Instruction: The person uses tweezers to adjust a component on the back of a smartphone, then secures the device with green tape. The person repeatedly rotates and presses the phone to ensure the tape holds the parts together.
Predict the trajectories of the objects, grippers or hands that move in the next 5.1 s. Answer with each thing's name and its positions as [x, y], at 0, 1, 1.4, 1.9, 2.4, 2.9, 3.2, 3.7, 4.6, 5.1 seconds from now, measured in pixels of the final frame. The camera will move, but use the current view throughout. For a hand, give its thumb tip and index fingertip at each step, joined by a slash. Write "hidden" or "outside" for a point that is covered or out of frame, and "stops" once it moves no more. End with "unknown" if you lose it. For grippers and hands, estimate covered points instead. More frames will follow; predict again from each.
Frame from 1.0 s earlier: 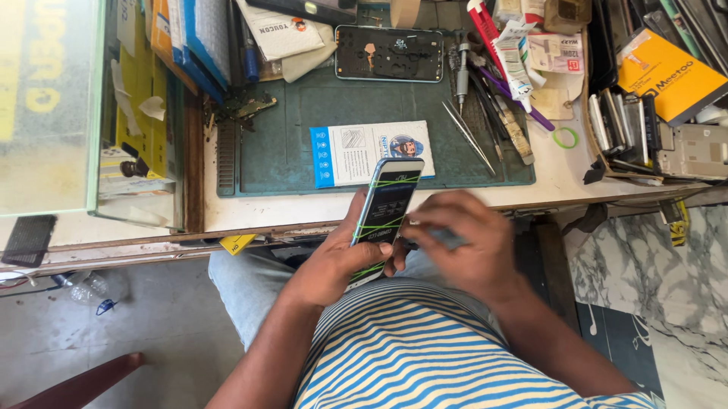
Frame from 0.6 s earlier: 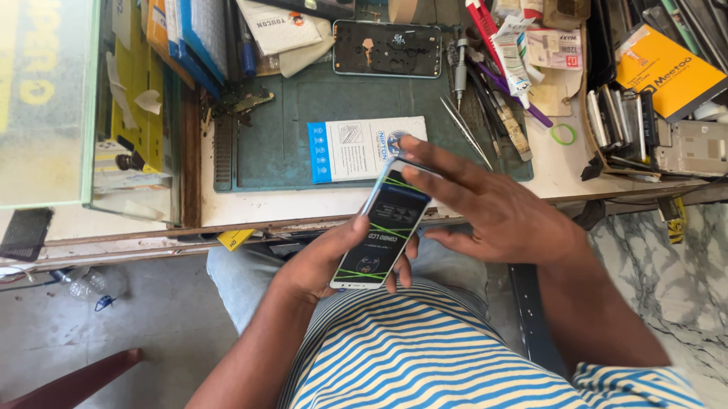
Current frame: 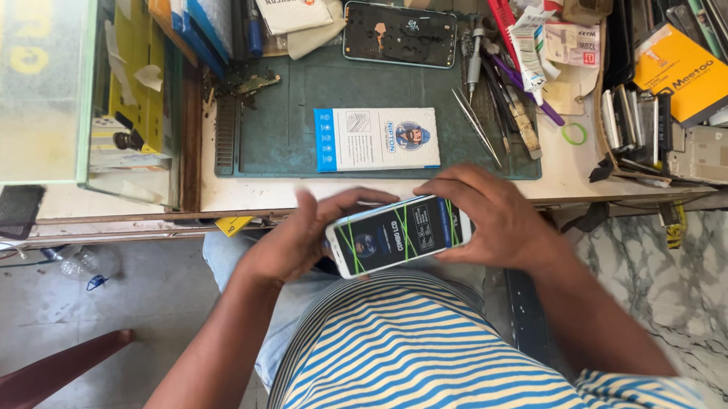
blue smartphone wrapped in green bands: [398, 235] [384, 268] [384, 269] [402, 237] [411, 213] [412, 224] [416, 224] [409, 220] [380, 192] [377, 190]
left hand: [312, 199]/[393, 200] [369, 233]/[379, 236] [363, 225]/[378, 235] [343, 191]/[387, 206] [363, 162]/[435, 153] [345, 157]/[442, 175] [356, 155]/[446, 170] [338, 144]/[427, 163] [288, 165]/[359, 141] [284, 164]/[354, 139]
right hand: [429, 257]/[424, 190] [402, 304]/[399, 230] [401, 311]/[397, 229] [428, 277]/[411, 217] [464, 216]/[377, 240] [459, 207]/[378, 250] [463, 199]/[384, 250] [452, 208]/[372, 243] [401, 251]/[436, 181] [401, 252]/[445, 177]

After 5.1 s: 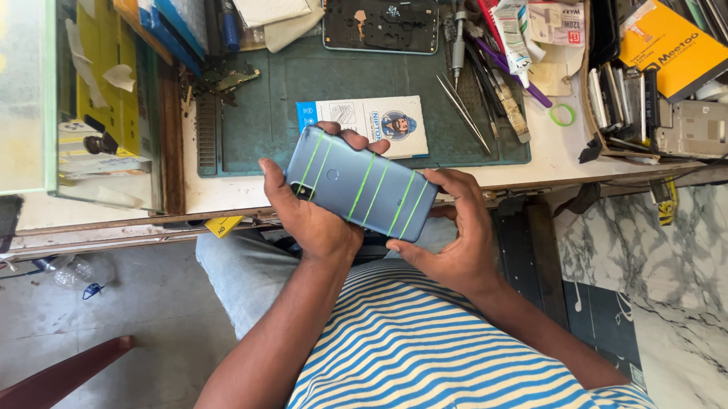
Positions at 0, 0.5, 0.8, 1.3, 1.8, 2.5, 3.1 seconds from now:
blue smartphone wrapped in green bands: [361, 184] [359, 184] [365, 187] [389, 197] [412, 228] [417, 243] [428, 242]
left hand: [262, 162]/[334, 132] [259, 166]/[329, 132] [266, 163]/[341, 134] [303, 165]/[379, 135] [389, 186]/[395, 171] [409, 198]/[413, 201] [389, 210]/[407, 197]
right hand: [389, 246]/[430, 168] [397, 240]/[426, 165] [382, 261]/[418, 161] [382, 254]/[405, 155] [441, 251]/[392, 213] [446, 218]/[389, 225] [476, 198]/[380, 237]

